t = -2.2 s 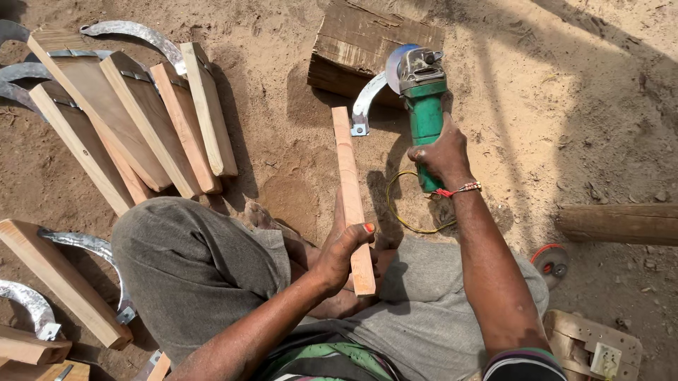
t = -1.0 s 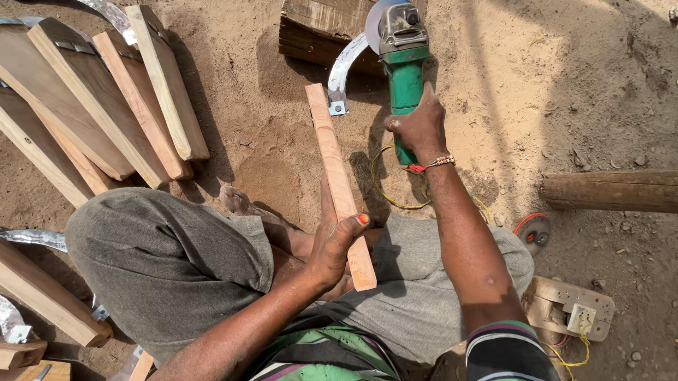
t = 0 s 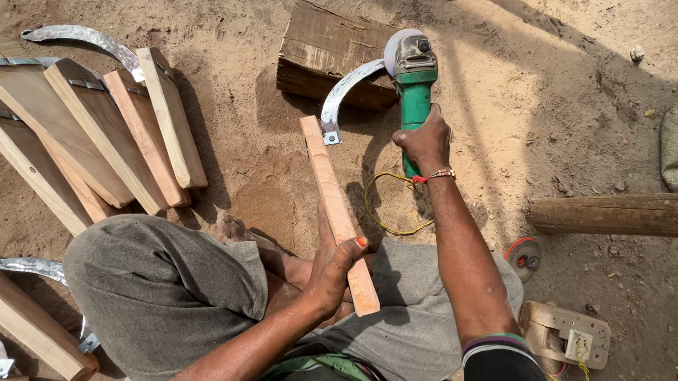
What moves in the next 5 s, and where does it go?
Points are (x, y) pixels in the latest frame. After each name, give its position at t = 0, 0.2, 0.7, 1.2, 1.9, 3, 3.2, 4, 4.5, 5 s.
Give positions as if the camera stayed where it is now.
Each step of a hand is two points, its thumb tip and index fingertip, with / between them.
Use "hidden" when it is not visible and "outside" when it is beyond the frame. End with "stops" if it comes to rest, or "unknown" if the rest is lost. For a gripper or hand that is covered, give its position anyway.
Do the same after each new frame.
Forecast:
left hand: (360, 242)/(323, 200) (360, 242)/(326, 195) (349, 233)/(341, 202) (313, 216)/(316, 222) (328, 208)/(333, 214) (332, 214)/(345, 229) (328, 218)/(341, 232) (202, 3)/outside outside outside
right hand: (398, 138)/(421, 118) (396, 141)/(418, 117) (390, 141)/(408, 118) (379, 155)/(396, 128) (378, 154)/(393, 124) (382, 137)/(405, 117) (371, 155)/(390, 132) (392, 137)/(396, 117) (367, 148)/(363, 124) (378, 140)/(379, 116)

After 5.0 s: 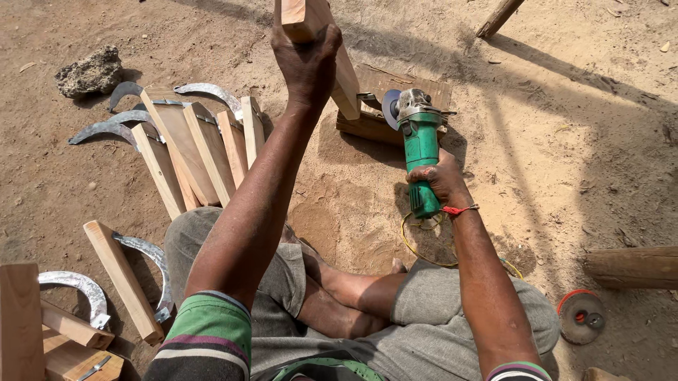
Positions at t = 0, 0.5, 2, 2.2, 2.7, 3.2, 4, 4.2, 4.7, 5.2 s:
left hand: (334, 21)/(303, 7) (482, 7)/outside (307, 128)/(330, 138) (317, 132)/(340, 148) (411, 160)/(415, 176) (465, 113)/(466, 145) (477, 122)/(480, 130) (465, 116)/(467, 129) (462, 114)/(464, 140) (455, 102)/(458, 113)
right hand: (413, 174)/(416, 155) (456, 178)/(467, 168) (420, 155)/(439, 129) (432, 153)/(450, 132) (448, 160)/(460, 133) (454, 157)/(466, 135) (468, 162)/(486, 150) (461, 155)/(477, 144) (460, 158)/(476, 132) (460, 158)/(463, 117)

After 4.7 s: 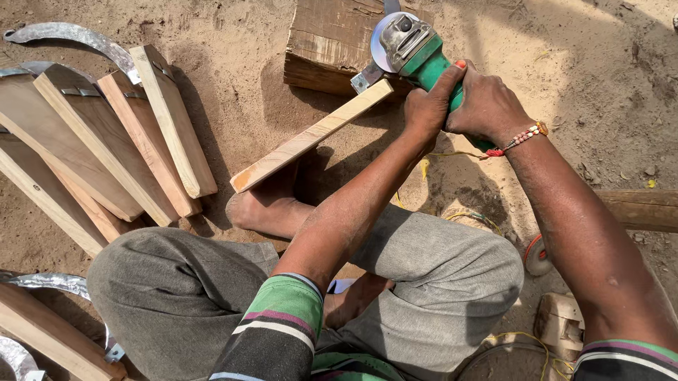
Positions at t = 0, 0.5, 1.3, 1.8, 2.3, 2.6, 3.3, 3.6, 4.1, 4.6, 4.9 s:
left hand: (456, 72)/(452, 98) (448, 54)/(446, 63) (443, 53)/(443, 66) (436, 46)/(436, 57) (434, 60)/(437, 69) (432, 62)/(433, 70) (419, 53)/(424, 58) (423, 43)/(428, 50) (435, 65)/(434, 73) (431, 81)/(432, 90) (430, 71)/(429, 80)
right hand: (450, 125)/(466, 87) (450, 126)/(452, 70) (427, 128)/(446, 79) (412, 123)/(435, 74) (422, 132)/(443, 84) (423, 131)/(441, 84) (426, 123)/(435, 69) (426, 118)/(438, 59) (430, 133)/(443, 78) (429, 143)/(442, 91) (423, 138)/(439, 82)

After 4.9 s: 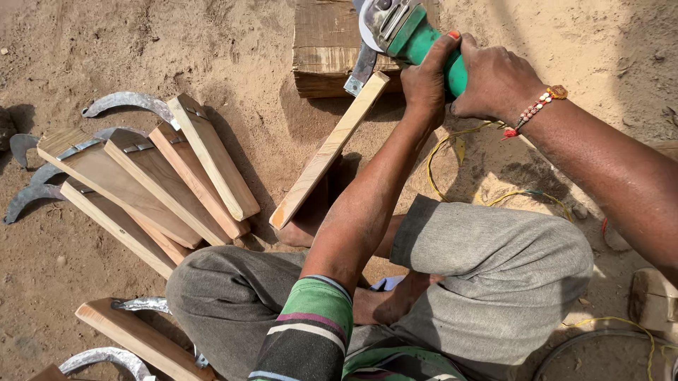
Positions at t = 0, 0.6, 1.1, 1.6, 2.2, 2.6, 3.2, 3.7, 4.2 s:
left hand: (452, 28)/(455, 37) (440, 5)/(445, 22) (422, 8)/(426, 23) outside/(433, 8) (447, 12)/(453, 21) (462, 23)/(466, 34) (545, 100)/(532, 93) (579, 137)/(532, 74) (285, 182)/(311, 150)
right hand: (460, 104)/(467, 36) (444, 86)/(460, 37) (433, 77)/(449, 28) (442, 80)/(454, 30) (468, 82)/(472, 13) (470, 92)/(482, 36) (499, 167)/(546, 100) (499, 141)/(513, 128) (583, 267)/(611, 238)

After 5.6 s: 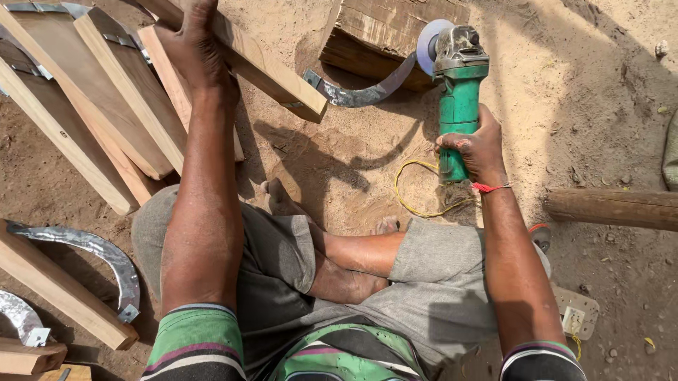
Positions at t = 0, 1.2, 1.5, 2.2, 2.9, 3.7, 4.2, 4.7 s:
left hand: (208, 0)/outside (210, 19)/(181, 24) (213, 21)/(182, 22) (205, 24)/(199, 23) (214, 22)/(209, 33) (227, 32)/(211, 35) (223, 17)/(207, 28) (224, 21)/(186, 40)
right hand: (443, 136)/(454, 114) (406, 178)/(414, 140) (409, 180)/(417, 142) (426, 160)/(439, 129) (426, 115)/(446, 81) (419, 129)/(439, 97) (424, 134)/(448, 105) (421, 158)/(441, 127)

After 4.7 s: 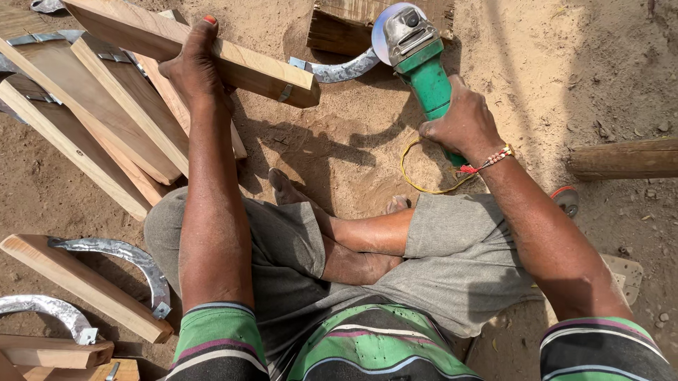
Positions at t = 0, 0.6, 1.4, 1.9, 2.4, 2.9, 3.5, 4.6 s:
left hand: (209, 21)/(179, 47) (210, 22)/(175, 41) (205, 22)/(178, 36) (191, 28)/(196, 27) (192, 27)/(195, 28) (195, 18)/(194, 22) (216, 21)/(209, 29) (232, 20)/(226, 23)
right hand: (426, 131)/(443, 96) (420, 113)/(444, 81) (423, 93)/(444, 61) (435, 95)/(453, 67) (426, 118)/(445, 84) (430, 143)/(445, 113) (433, 101)/(455, 71) (388, 153)/(404, 125)

